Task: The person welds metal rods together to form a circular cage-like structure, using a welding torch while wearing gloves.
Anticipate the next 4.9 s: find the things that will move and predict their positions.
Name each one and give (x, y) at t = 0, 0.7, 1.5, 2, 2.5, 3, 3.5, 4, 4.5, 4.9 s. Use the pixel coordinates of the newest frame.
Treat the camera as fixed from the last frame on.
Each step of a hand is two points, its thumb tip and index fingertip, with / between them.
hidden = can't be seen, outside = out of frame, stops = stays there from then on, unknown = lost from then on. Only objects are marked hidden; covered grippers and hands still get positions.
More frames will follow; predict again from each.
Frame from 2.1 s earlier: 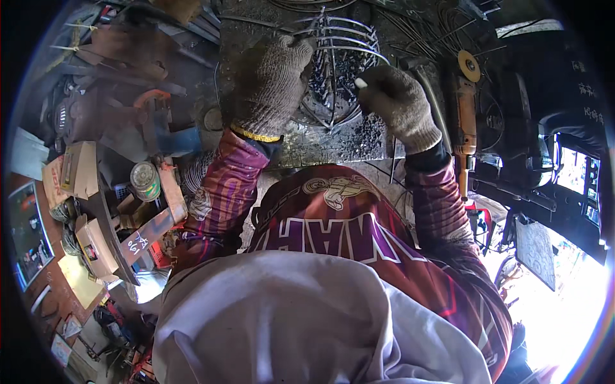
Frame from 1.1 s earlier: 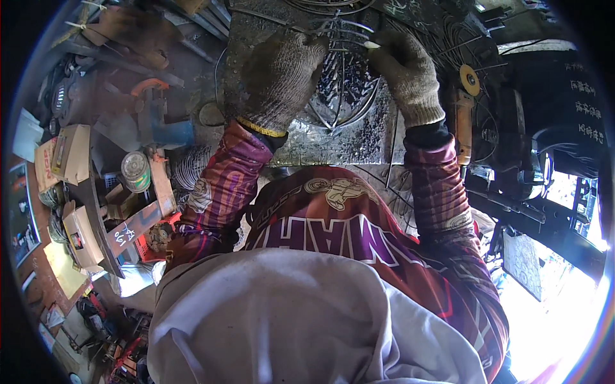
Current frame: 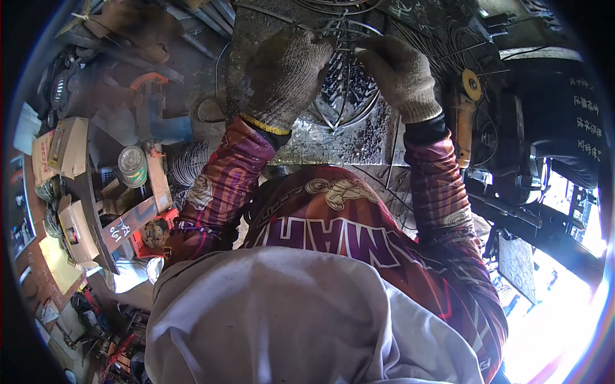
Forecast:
white chalk piece: (359, 51) (402, 48) (387, 97) (380, 120) (379, 119) (379, 121) stops
curved metal rod: (344, 50) (348, 50) (357, 53) (357, 53) (357, 54) (353, 56) (351, 62) stops
left hand: (321, 56)/(333, 38) (318, 56)/(334, 38) (317, 55)/(324, 42) (318, 56)/(324, 42) (313, 55)/(321, 42) (313, 60)/(321, 45) (310, 66)/(317, 50) stops
right hand: (361, 55)/(360, 46) (405, 50)/(404, 42) (380, 124)/(384, 115) (391, 124)/(397, 114) stops

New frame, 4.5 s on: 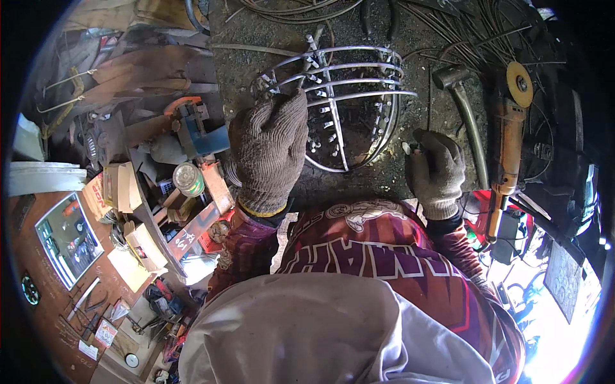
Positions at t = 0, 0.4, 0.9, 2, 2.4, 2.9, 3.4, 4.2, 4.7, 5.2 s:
welding torch: hidden hidden hidden hidden hidden (558, 254) (523, 222) (551, 223) (555, 222) (569, 246)
curved metal rod: (348, 96) (348, 96) (348, 96) (351, 90) (360, 83) (351, 66) (340, 74) (349, 82) (347, 82) (344, 78)
left hand: (297, 117)/(300, 95) (297, 117)/(300, 96) (301, 117)/(303, 94) (300, 110)/(303, 90) (304, 101)/(303, 83) (295, 93)/(293, 73) (294, 101)/(298, 80) (305, 100)/(306, 81) (306, 97)/(306, 80) (304, 96)/(304, 75)
right hand: (422, 151)/(424, 137) (422, 151)/(424, 136) (422, 152)/(424, 135) (420, 150)/(426, 132) (422, 149)/(428, 134) (429, 157)/(442, 142) (547, 214)/(549, 218) (562, 214)/(556, 224) (562, 212)/(558, 222) (573, 240)/(573, 235)

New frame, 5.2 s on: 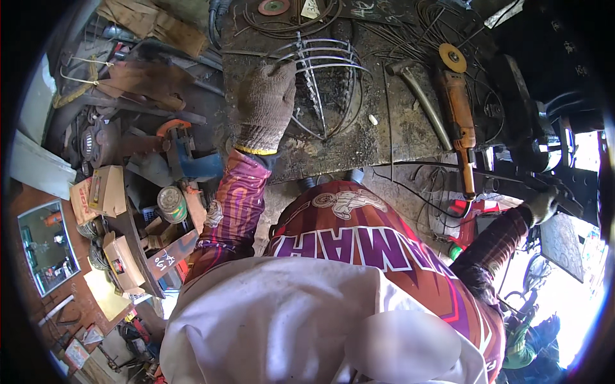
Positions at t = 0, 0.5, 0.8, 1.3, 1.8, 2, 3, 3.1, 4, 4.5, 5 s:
welding torch: (553, 192) (561, 204) (547, 190) (527, 209) (450, 14) (407, 51) (381, 70) (380, 73) outside (419, 45) (398, 54)
right hand: (554, 187)/(553, 186) (560, 203)/(560, 193) (551, 202)/(548, 187) (527, 231)/(539, 210) (471, 73)/(460, 54) (429, 94)/(440, 67) (418, 84)/(412, 70) (421, 92)/(412, 79) (438, 40)/(445, 12) (440, 87)/(433, 60) (427, 90)/(415, 66)

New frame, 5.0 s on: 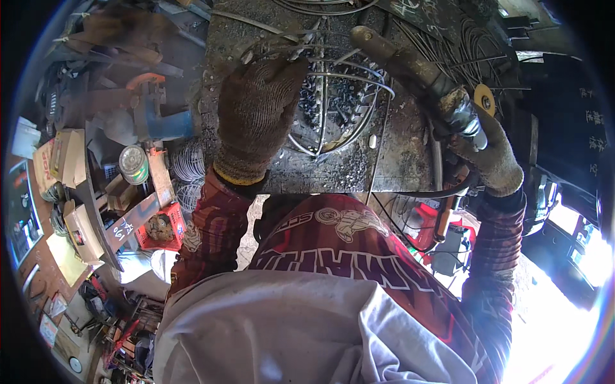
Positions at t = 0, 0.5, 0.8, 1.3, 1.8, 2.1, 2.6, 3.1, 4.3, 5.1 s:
welding torch: (442, 96) (434, 100) (441, 96) (433, 101) (434, 101) (433, 102) (427, 103) (425, 103) (426, 102) hidden
right hand: (450, 142)/(445, 102) (443, 138)/(438, 96) (448, 139)/(444, 96) (445, 142)/(441, 96) (446, 144)/(440, 95) (448, 145)/(440, 95) (441, 140)/(435, 95) (440, 139)/(433, 96) (449, 140)/(439, 100) (442, 152)/(440, 106)

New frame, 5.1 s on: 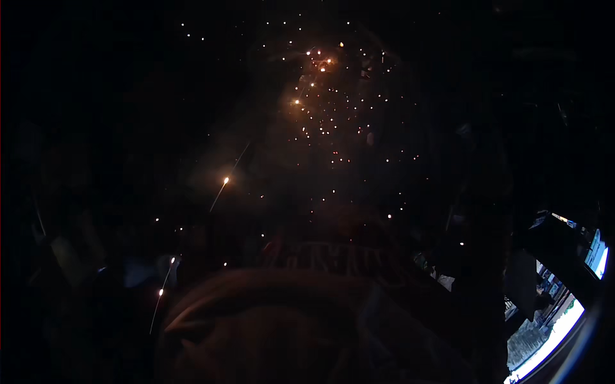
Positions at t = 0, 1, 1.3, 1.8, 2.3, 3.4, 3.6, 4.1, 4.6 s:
welding torch: hidden (413, 102) (414, 103) (415, 105) (417, 108) (432, 113) (435, 113) (429, 112) (466, 107)
left hand: (293, 84)/(301, 60) (288, 89)/(298, 66) (292, 86)/(302, 67) (290, 87)/(295, 69) (291, 81)/(296, 67) (289, 83)/(291, 61) (289, 85)/(291, 62) (261, 138)/(251, 138) (300, 177)/(287, 173)
right hand: (437, 145)/(432, 101) (423, 134)/(421, 91) (430, 144)/(429, 94) (430, 147)/(430, 99) (421, 135)/(416, 95) (443, 138)/(441, 100) (441, 146)/(439, 102) (432, 151)/(435, 112) (461, 173)/(470, 126)

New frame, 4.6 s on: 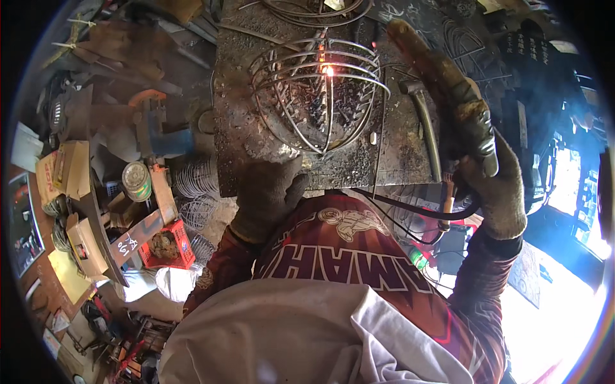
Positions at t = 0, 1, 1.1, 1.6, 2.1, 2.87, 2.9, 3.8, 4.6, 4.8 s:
welding torch: (461, 101) (403, 115) (402, 116) (404, 120) (470, 121) (496, 268) (495, 274) (505, 243) (525, 238) (527, 222)
left hand: (309, 176)/(296, 174) (304, 182)/(291, 180) (305, 182)/(292, 180) (308, 186)/(300, 168) (305, 197)/(301, 179) (293, 182)/(295, 171) (293, 181)/(295, 171) (275, 164)/(277, 152) (271, 159)/(271, 143) (272, 157)/(272, 140)
right hand: (462, 161)/(466, 119) (411, 145)/(419, 103) (411, 145)/(418, 104) (417, 142)/(403, 104) (457, 145)/(458, 126) (478, 287)/(479, 269) (479, 291)/(480, 274) (499, 251)/(497, 247) (517, 227)/(516, 233) (513, 212)/(514, 221)

